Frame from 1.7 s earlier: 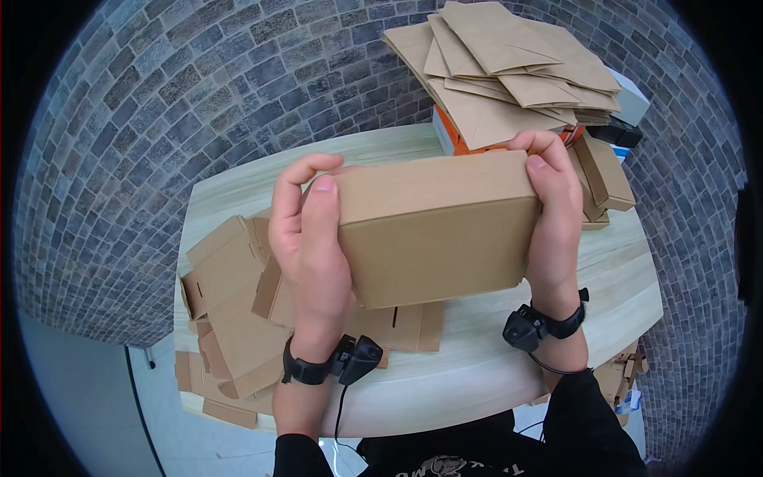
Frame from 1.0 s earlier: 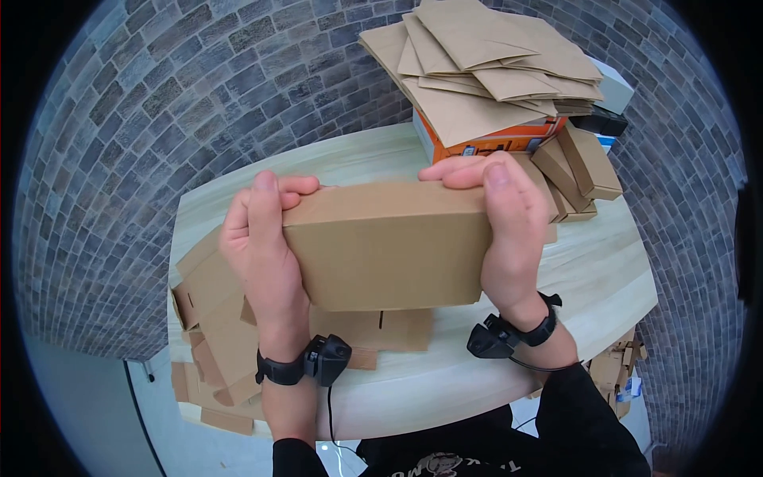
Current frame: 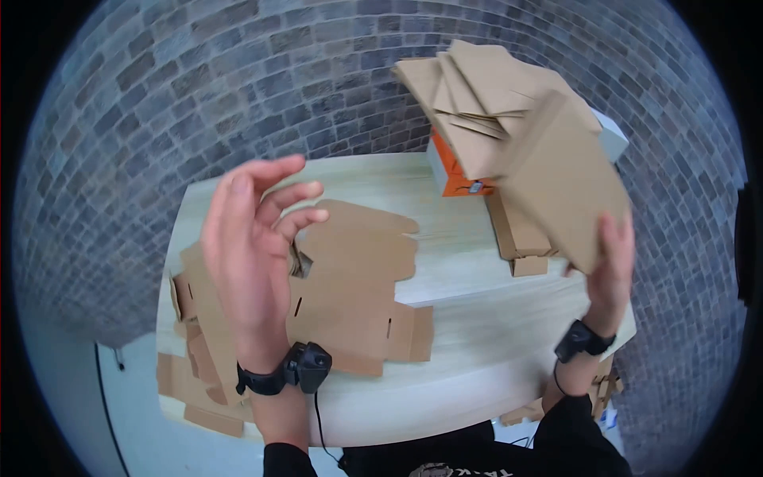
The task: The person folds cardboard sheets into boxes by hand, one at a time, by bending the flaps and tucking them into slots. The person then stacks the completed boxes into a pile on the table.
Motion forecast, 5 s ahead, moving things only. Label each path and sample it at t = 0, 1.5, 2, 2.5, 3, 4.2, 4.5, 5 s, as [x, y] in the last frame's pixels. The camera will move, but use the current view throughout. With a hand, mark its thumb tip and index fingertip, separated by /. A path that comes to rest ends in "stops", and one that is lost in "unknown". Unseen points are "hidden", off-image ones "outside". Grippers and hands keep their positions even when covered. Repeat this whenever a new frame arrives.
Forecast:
die-cut cardboard box blank: [348, 292] [333, 309] [340, 301] [342, 292] [355, 234] [348, 211] [375, 203] [393, 264]
left hand: [236, 178]/[276, 163] [312, 258]/[299, 247] [323, 267]/[308, 247] [314, 249]/[305, 228] [267, 197]/[270, 163] [268, 236]/[255, 160] [323, 215]/[303, 145] [309, 215]/[320, 204]
right hand: [605, 217]/[598, 188] [423, 320]/[433, 300] [424, 294]/[413, 282] [400, 241]/[399, 212] [440, 208]/[451, 168] [428, 231]/[446, 154] [444, 233]/[473, 154] [507, 201]/[506, 203]

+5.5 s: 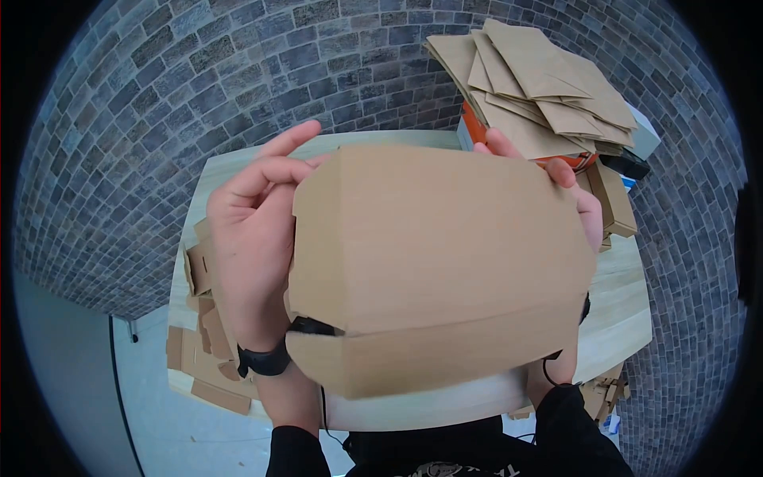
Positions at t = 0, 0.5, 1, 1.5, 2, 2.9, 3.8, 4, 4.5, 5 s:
die-cut cardboard box blank: [435, 256] [438, 259] [471, 228] [460, 234] [454, 213] [484, 205] [482, 195] [480, 193] [469, 193] [457, 197]
left hand: [299, 179]/[322, 171] [313, 174]/[342, 170] [415, 189]/[405, 134] [394, 176]/[392, 128] [365, 161]/[372, 131] [370, 359]/[368, 97] [379, 165]/[392, 114] [371, 168]/[392, 124] [353, 172]/[387, 139] [318, 165]/[367, 122]
right hand: [554, 179]/[573, 180] [534, 210]/[537, 224] [562, 195]/[563, 185] [603, 214]/[539, 115] [562, 324]/[527, 114] [609, 227]/[542, 123] [595, 182]/[544, 124] [616, 184]/[591, 122] [594, 193]/[550, 115] [572, 203]/[556, 108]

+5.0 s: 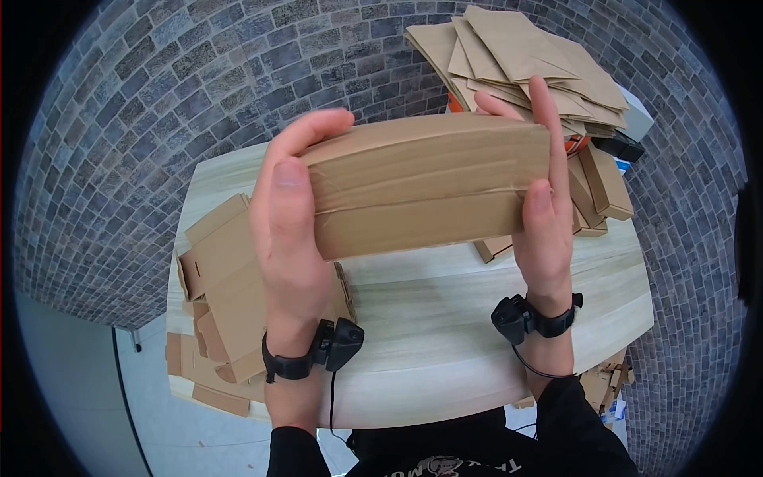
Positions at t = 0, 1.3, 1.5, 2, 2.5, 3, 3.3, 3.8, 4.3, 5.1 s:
die-cut cardboard box blank: [424, 185] [435, 193] [437, 194] [439, 197] [435, 196] [431, 198] stops
left hand: [275, 164]/[330, 116] [350, 176]/[360, 134] [366, 187]/[360, 127] [379, 200]/[350, 114] [373, 185]/[361, 127] [371, 186]/[366, 147] [373, 183]/[368, 147] unknown
right hand: [552, 184]/[533, 85] [564, 180]/[519, 98] [559, 183]/[511, 108] [509, 206]/[516, 110] [502, 193]/[506, 115] [501, 191]/[499, 122] [499, 187]/[496, 124] [498, 187]/[498, 123] [500, 188]/[497, 124] [491, 186]/[491, 130]

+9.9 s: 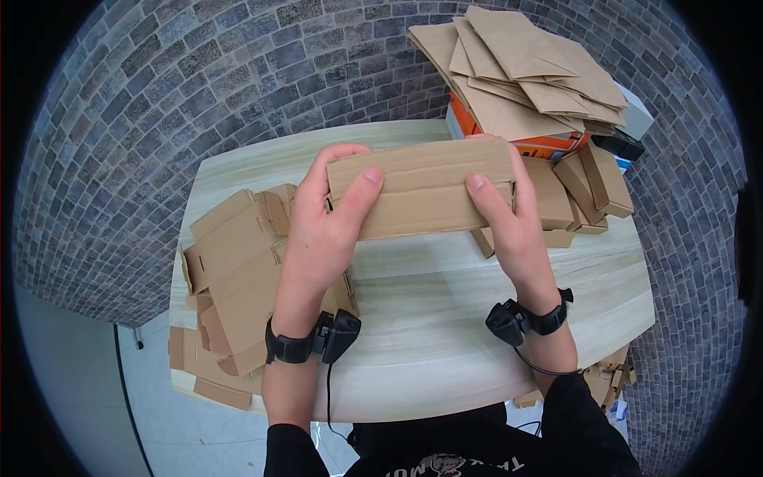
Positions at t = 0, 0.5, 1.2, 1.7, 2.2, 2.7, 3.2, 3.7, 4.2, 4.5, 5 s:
left hand: [374, 172]/[372, 154] [377, 171]/[371, 157] [377, 173]/[372, 158] [385, 176]/[379, 158] [384, 176]/[378, 158] [385, 177]/[379, 159] [388, 177]/[382, 159] [386, 176]/[378, 162] [375, 173]/[377, 170] [370, 169]/[373, 165] [375, 166]/[378, 160]

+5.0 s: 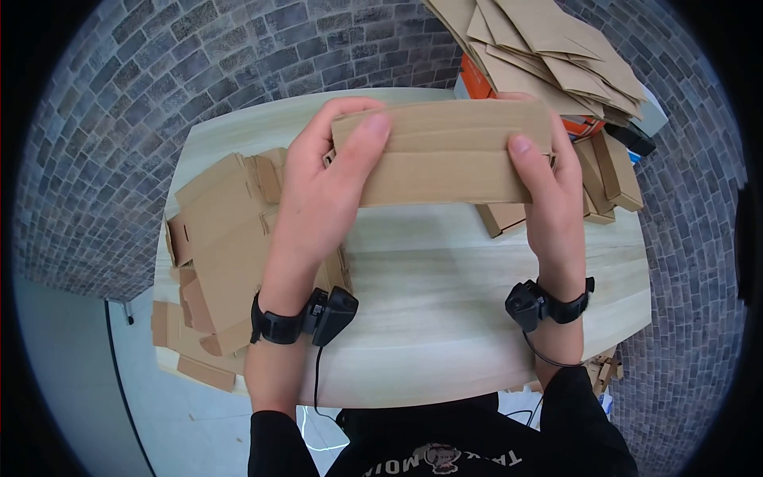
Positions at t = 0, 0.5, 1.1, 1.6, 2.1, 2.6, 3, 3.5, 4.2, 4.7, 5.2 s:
die-cut cardboard box blank: [444, 151] [440, 159] [424, 169] [417, 156] [455, 123] [481, 139] [496, 128] [506, 157] [512, 149] [467, 128] [465, 123]
left hand: [387, 119]/[388, 116] [379, 128]/[382, 106] [333, 119]/[363, 104] [203, 101]/[311, 65] [422, 178]/[298, 30] [437, 236]/[349, 41] [444, 268]/[337, 47] [452, 310]/[323, 51] [441, 316]/[343, 87] [326, 124]/[314, 36] [294, 116]/[308, 49]
right hand: [518, 131]/[505, 100] [517, 170]/[521, 81] [488, 249]/[546, 66] [464, 226]/[551, 70] [513, 232]/[593, 77] [493, 213]/[654, 91] [513, 185]/[640, 91] [516, 191]/[625, 91] [527, 181]/[595, 86] [511, 257]/[543, 83] [549, 182]/[560, 79]

